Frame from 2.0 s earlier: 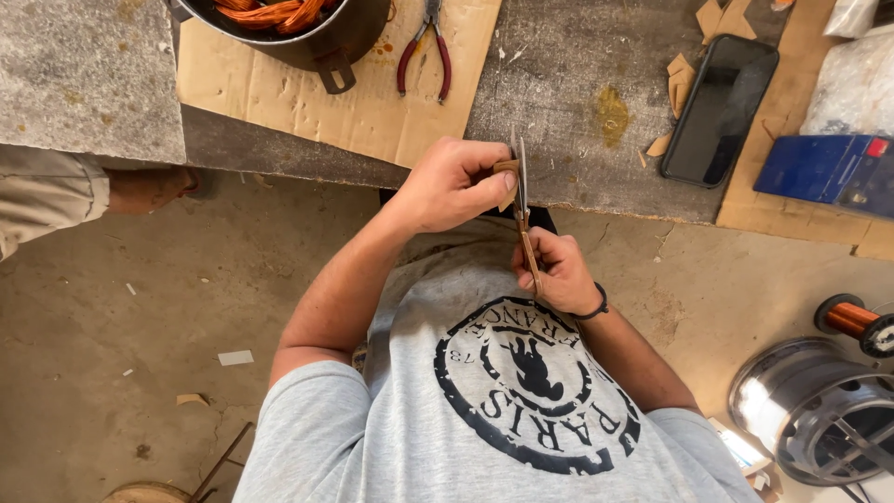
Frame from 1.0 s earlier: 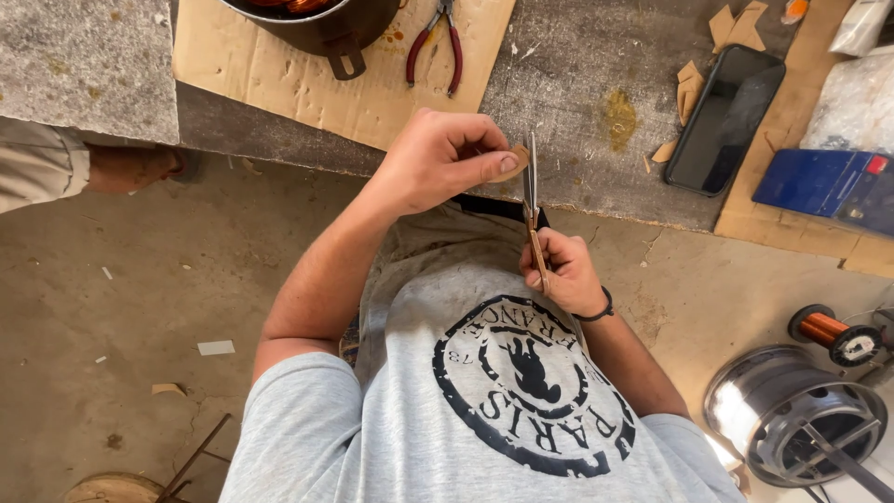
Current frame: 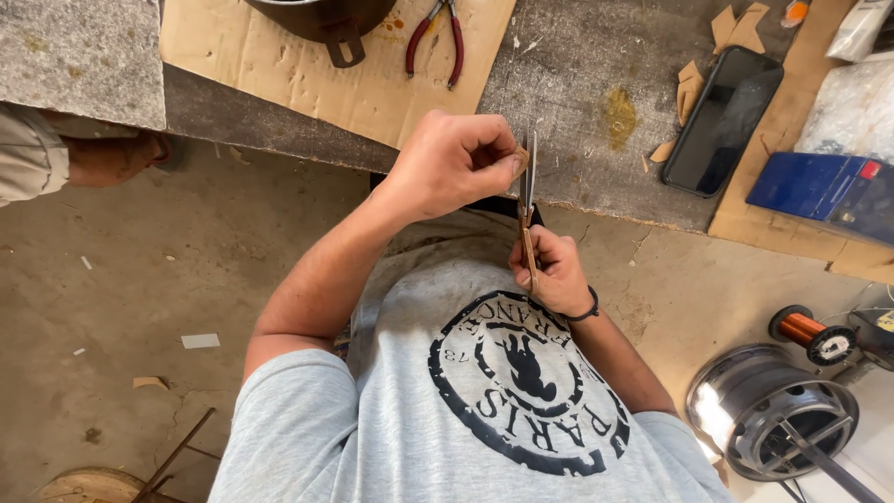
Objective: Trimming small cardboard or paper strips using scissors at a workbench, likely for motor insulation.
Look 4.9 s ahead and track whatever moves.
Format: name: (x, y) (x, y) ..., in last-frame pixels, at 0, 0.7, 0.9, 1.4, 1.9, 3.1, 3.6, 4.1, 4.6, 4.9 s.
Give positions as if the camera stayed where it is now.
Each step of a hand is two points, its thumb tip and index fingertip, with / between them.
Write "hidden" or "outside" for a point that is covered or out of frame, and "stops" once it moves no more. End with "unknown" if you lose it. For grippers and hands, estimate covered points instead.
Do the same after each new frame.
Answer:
gold-handled scissors: (525, 211) (528, 212) (527, 212) (527, 214) (523, 216) (515, 216) (584, 194) (607, 188) (526, 231) (527, 229)
small brown cardboard piece: (520, 159) (524, 164) (522, 164) (523, 169) (514, 171) (498, 173) (497, 224) (540, 215) (534, 171) (537, 174)
left hand: (512, 156)/(506, 164) (514, 162)/(510, 168) (515, 164)/(509, 169) (515, 167)/(511, 172) (506, 164)/(500, 170) (498, 167)/(485, 169) (501, 239)/(511, 208) (544, 225)/(545, 186) (528, 179)/(518, 188) (531, 179)/(517, 191)
right hand: (511, 277)/(512, 261) (519, 276)/(514, 258) (516, 276)/(513, 259) (516, 278)/(513, 261) (510, 281)/(512, 263) (509, 280)/(515, 269) (517, 246)/(536, 221) (534, 232)/(552, 226) (523, 298)/(509, 261) (520, 293)/(509, 259)

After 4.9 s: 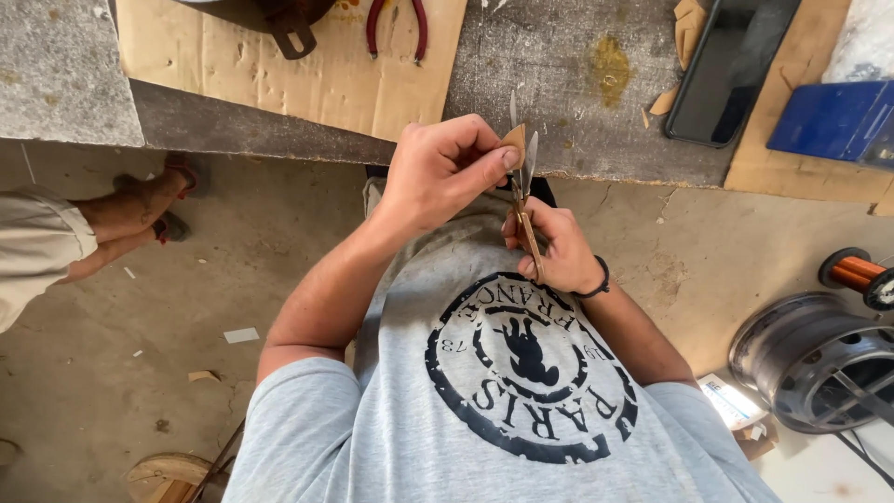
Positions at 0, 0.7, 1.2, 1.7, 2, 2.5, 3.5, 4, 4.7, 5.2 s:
gold-handled scissors: (520, 203) (521, 201) (523, 197) (522, 198) (523, 198) (523, 197) (527, 185) (524, 184) (509, 204) (511, 203)
small brown cardboard piece: (514, 144) (512, 142) (514, 141) (511, 142) (510, 143) (508, 143) (514, 142) (518, 154) (493, 157) (495, 156)
left hand: (508, 150)/(495, 165) (504, 151)/(493, 165) (511, 150)/(500, 167) (508, 147)/(497, 167) (511, 146)/(500, 169) (511, 146)/(503, 175) (515, 140)/(521, 181) (519, 150)/(507, 192) (488, 170)/(458, 192) (492, 169)/(462, 190)
right hand: (515, 273)/(505, 235) (514, 271)/(508, 236) (515, 266)/(511, 240) (526, 269)/(513, 247) (523, 269)/(513, 246) (526, 266)/(517, 246) (521, 257)/(514, 238) (506, 251)/(507, 236) (505, 275)/(501, 247) (508, 274)/(503, 246)

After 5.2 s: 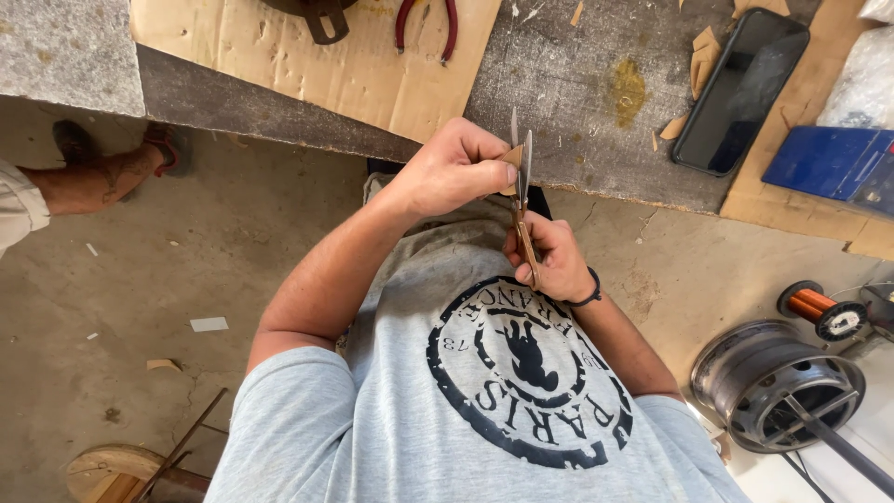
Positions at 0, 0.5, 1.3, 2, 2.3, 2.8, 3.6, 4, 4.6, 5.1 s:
gold-handled scissors: (520, 211) (519, 211) (580, 184) (832, 132) (834, 135) (801, 151) (704, 164) (649, 149) (569, 186) (563, 193)
small brown cardboard piece: (511, 163) (511, 165) (534, 144) (634, 144) (674, 144) stops
small brown cardboard piece: (704, 54) (704, 54) (704, 54) (704, 54) (704, 54) (703, 48) (584, 200) (562, 176) (553, 137) (556, 139)
left hand: (509, 176)/(479, 194) (513, 176)/(481, 195) (546, 149)/(513, 157) (683, 143)/(676, 118) (678, 137)/(692, 131) (714, 45)/(740, 22) (616, 206)/(616, 192) (590, 191)/(586, 190) (576, 141)/(562, 150) (576, 143)/(572, 150)
right hand: (513, 280)/(506, 253) (507, 272)/(509, 254) (558, 261)/(550, 231) (770, 182)/(729, 168) (773, 182)/(724, 173) (727, 175)/(713, 181) (624, 189)/(638, 184) (587, 177)/(604, 170) (541, 259)/(546, 232) (537, 272)/(539, 237)

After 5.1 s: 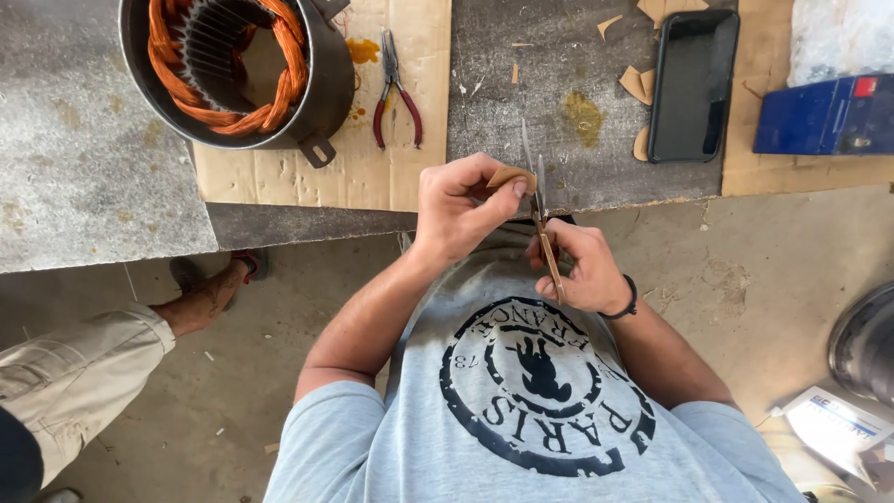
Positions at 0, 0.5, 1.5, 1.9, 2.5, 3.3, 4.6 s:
left hand: (521, 181)/(518, 187) (516, 184)/(514, 190) (505, 186)/(503, 193) (504, 189)/(502, 190) (495, 192)/(490, 197) (497, 201)/(498, 201) (488, 189)/(475, 198)
right hand: (530, 294)/(534, 262) (530, 293)/(534, 262) (531, 296)/(537, 275) (534, 294)/(537, 275) (537, 294)/(540, 277) stops

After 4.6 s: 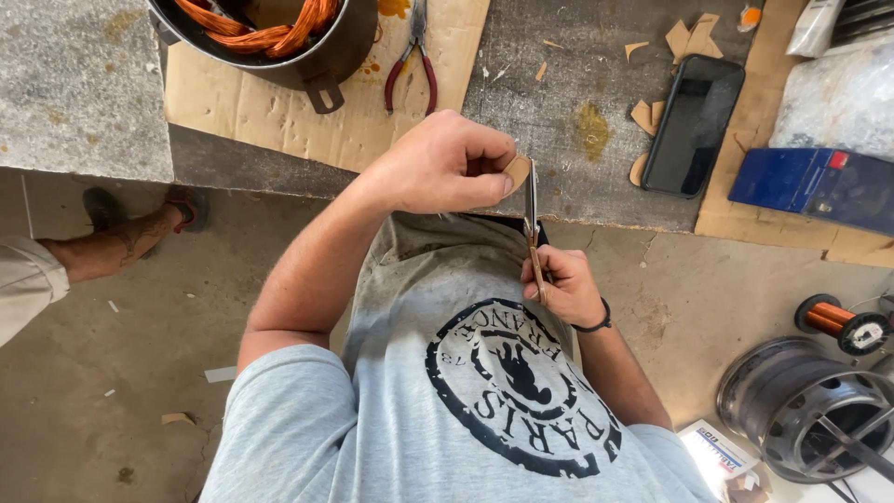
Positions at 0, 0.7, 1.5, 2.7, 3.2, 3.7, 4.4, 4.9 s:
gold-handled scissors: (532, 233) (528, 233) (528, 232) (531, 233) (536, 231) (548, 222) (588, 187) (551, 227)
small brown cardboard piece: (515, 173) (516, 177) (519, 179) (519, 182) (522, 174) (538, 152) (550, 230) (543, 189)
left hand: (504, 180)/(489, 185) (506, 182)/(490, 195) (505, 188)/(491, 200) (503, 179)/(488, 187) (504, 165)/(503, 173) (528, 144)/(527, 150) (554, 228)/(547, 220) (543, 199)/(528, 211)
right hand: (521, 295)/(524, 282) (518, 299)/(519, 285) (516, 296)/(517, 281) (518, 296)/(522, 282) (521, 291)/(525, 278) (526, 280)/(529, 273) (537, 237)/(551, 237) (539, 294)/(529, 269)

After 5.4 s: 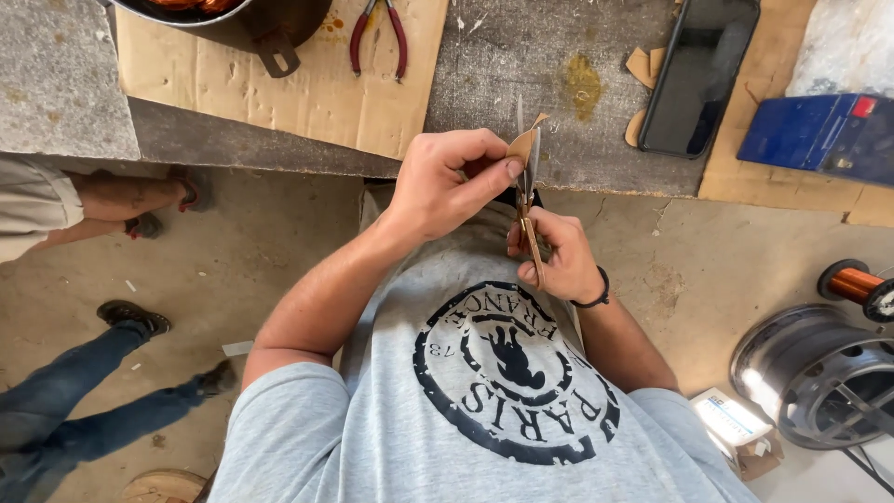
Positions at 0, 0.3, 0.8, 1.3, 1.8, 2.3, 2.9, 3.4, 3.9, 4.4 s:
left hand: (518, 156)/(507, 170) (522, 155)/(513, 169) (520, 157)/(511, 170) (518, 159)/(512, 174) (519, 167)/(512, 183) (518, 168)/(515, 187) (522, 165)/(515, 194) (525, 167)/(527, 199) (529, 166)/(536, 200) (520, 182)/(504, 205)

